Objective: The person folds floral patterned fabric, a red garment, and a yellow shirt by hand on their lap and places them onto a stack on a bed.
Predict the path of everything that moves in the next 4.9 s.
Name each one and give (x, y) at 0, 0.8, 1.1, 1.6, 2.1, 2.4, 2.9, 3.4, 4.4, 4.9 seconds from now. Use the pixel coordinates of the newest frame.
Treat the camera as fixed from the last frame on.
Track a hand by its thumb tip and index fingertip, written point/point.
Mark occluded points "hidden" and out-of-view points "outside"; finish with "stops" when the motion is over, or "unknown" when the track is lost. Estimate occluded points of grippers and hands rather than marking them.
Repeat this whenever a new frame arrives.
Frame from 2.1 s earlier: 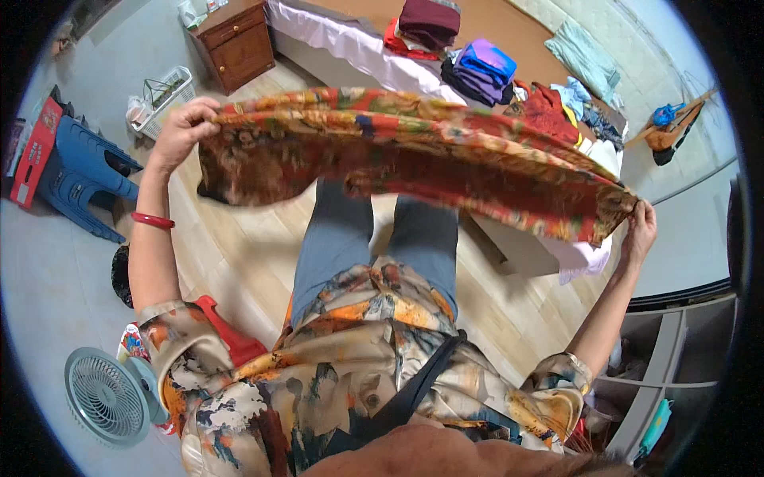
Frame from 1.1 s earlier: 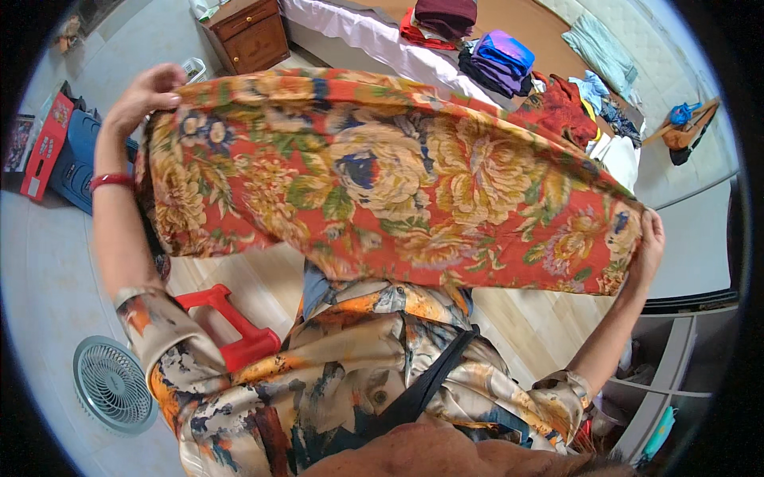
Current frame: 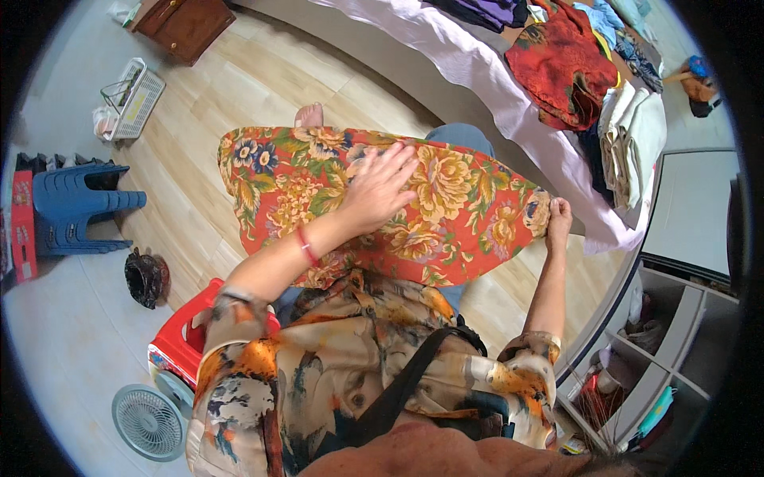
orange floral patterned trousers: (382, 209) (391, 206) (322, 176) (324, 197) (278, 162) (206, 129) (218, 120) (191, 66) (345, 219) (345, 224)
left hand: (413, 196)/(414, 162) (394, 164)/(380, 136) (382, 152)/(371, 126) (339, 190)/(352, 167) (245, 155)/(276, 121) (104, 179)/(138, 128) (121, 175)/(133, 145) (58, 80)/(72, 61) (256, 296)/(254, 290) (277, 313)/(272, 309)
right hand: (554, 200)/(552, 200) (648, 218)/(652, 194) (149, 42)/(175, 26) (393, 116)/(377, 109) (285, 7)/(293, 14) outside outside unknown

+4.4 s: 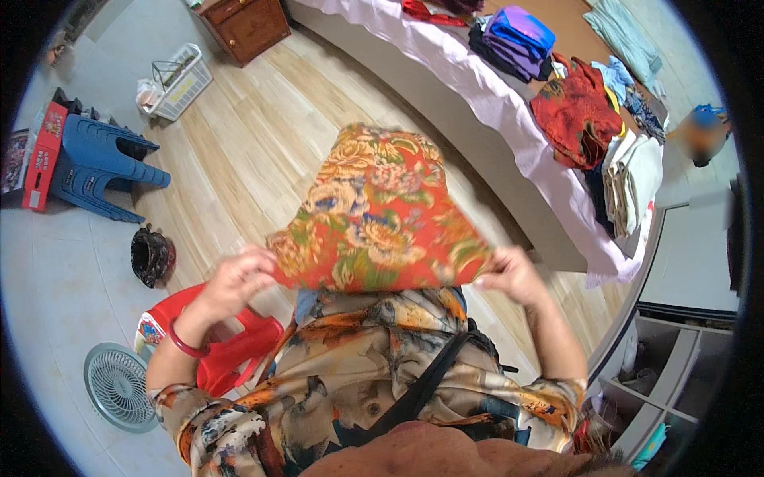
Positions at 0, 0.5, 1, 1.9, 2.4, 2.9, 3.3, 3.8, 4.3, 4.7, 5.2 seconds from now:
orange floral patterned trousers: (376, 217) (372, 226) (376, 223) (376, 194) (375, 210) (374, 210) (376, 212) (377, 210) (375, 197) (370, 183) (374, 187)
left hand: (271, 281)/(270, 276) (285, 308)/(281, 303) (277, 307)/(281, 298) (299, 231)/(308, 225) (298, 234)/(313, 241) (348, 238)/(349, 206) (308, 251)/(327, 225) (320, 245)/(330, 214) (305, 203)/(311, 199) (307, 172)/(289, 140) (353, 200)/(340, 166)
right hand: (474, 283)/(470, 264) (466, 299)/(454, 282) (477, 296)/(473, 293) (451, 233)/(449, 220) (447, 249)/(441, 260) (420, 221)/(411, 199) (433, 236)/(419, 221) (442, 243)/(432, 224) (446, 203)/(442, 189) (450, 160)/(466, 137) (403, 173)/(410, 153)

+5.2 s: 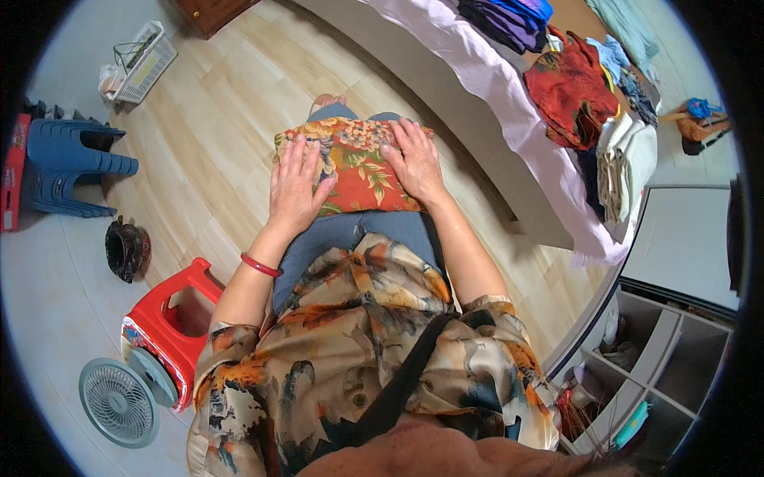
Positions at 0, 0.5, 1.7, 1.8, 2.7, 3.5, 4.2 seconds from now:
orange floral patterned trousers: (355, 165) (363, 156) (359, 155) (358, 156) (310, 170) (324, 169) (310, 172)
left hand: (332, 180)/(317, 143) (328, 184)/(306, 142) (342, 185)/(355, 161) (341, 184)/(354, 161) (282, 148)/(289, 140) (295, 157)/(278, 138) (249, 170)/(276, 146)
right hand: (387, 149)/(395, 126) (447, 175)/(437, 178) (440, 147)/(436, 152) (447, 149)/(442, 152) (354, 169)/(347, 167) (353, 159)/(356, 130) (319, 153)/(326, 143)

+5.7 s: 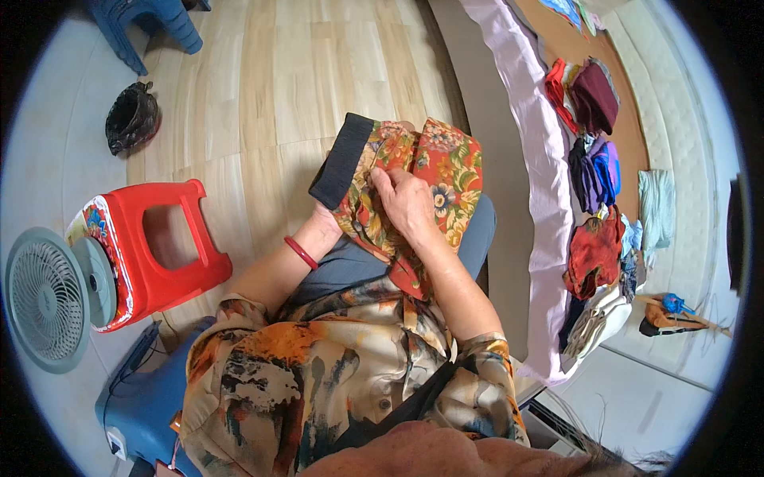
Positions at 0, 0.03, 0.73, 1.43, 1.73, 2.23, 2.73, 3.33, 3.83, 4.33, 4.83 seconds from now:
orange floral patterned trousers: (403, 197) (403, 196) (399, 194) (402, 194) (399, 194) (399, 195) (401, 196) (414, 199) (452, 206) (436, 204) (433, 196)
left hand: (340, 158)/(367, 148) (341, 157)/(368, 146) (333, 151)/(375, 145) (336, 150)/(371, 136) (337, 148)/(378, 138) (335, 151)/(381, 147) (341, 155)/(369, 146) (344, 142)/(378, 132) (436, 227)/(440, 185) (374, 168)/(379, 159) (411, 149)/(415, 155)
right hand: (369, 177)/(390, 180) (368, 177)/(392, 181) (408, 179)/(406, 178) (388, 170)/(403, 161) (412, 176)/(408, 160) (408, 164)/(400, 155) (394, 191)/(410, 166) (466, 203)/(465, 180) (498, 207)/(497, 179) (389, 196)/(397, 181) (365, 239)/(378, 213)

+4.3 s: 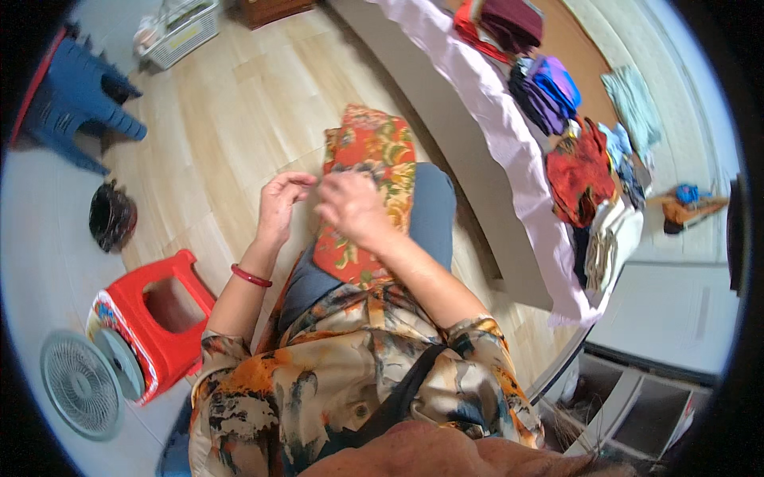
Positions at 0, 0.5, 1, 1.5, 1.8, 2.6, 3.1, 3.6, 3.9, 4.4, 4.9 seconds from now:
orange floral patterned trousers: (370, 193) (366, 186) (380, 204) (552, 248) (633, 254) (613, 220) (624, 231) stops
red mottled top: (580, 174) (580, 174) (580, 174) (580, 174) (580, 174) (580, 174) (580, 174) (586, 167) (420, 216) (364, 228) (352, 228)
left hand: (302, 185)/(307, 174) (331, 151)/(341, 155) (352, 167)/(362, 158) (452, 256)/(456, 241) (431, 242)/(430, 241) (400, 261)/(395, 254) (367, 265)/(363, 255) (383, 240)/(381, 238) (387, 196)/(400, 193) (327, 213)/(342, 211) (248, 235)/(248, 235)
right hand: (323, 205)/(326, 187) (316, 253)/(318, 225) (413, 183)/(399, 163) (575, 257)/(577, 239) (657, 259)/(656, 250) (609, 198)/(621, 198) (577, 183)/(589, 172) (544, 186)/(543, 176) (355, 321)/(338, 316) (447, 238)/(440, 234) (442, 207)/(456, 197)

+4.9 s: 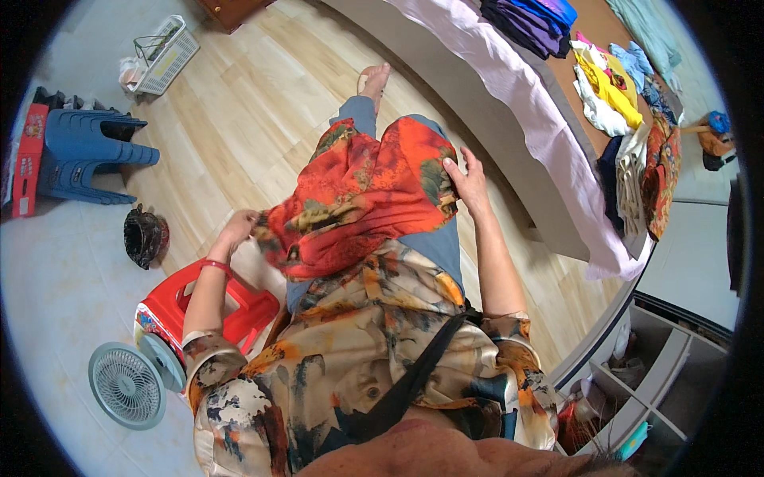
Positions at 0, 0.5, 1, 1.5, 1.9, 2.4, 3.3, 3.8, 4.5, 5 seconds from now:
red mottled top: (358, 197) (371, 188) (374, 203) (376, 200) (348, 84) (352, 170) (375, 197) (374, 188) (378, 237) (377, 175)
left hand: (261, 221)/(263, 220) (317, 144)/(319, 140) (270, 228)/(266, 222) (321, 163)/(320, 164) outside (280, 261)/(281, 251) (331, 291)/(324, 278) (310, 255)/(309, 250) (281, 342)/(288, 330) (312, 200)/(328, 192)
right hand: (444, 161)/(463, 147) (459, 151)/(459, 146) (487, 228)/(490, 224) (446, 165)/(447, 169) outside (484, 261)/(483, 252) (447, 296)/(449, 281) (455, 264)/(456, 261) (461, 353)/(452, 337) (414, 161)/(407, 162)

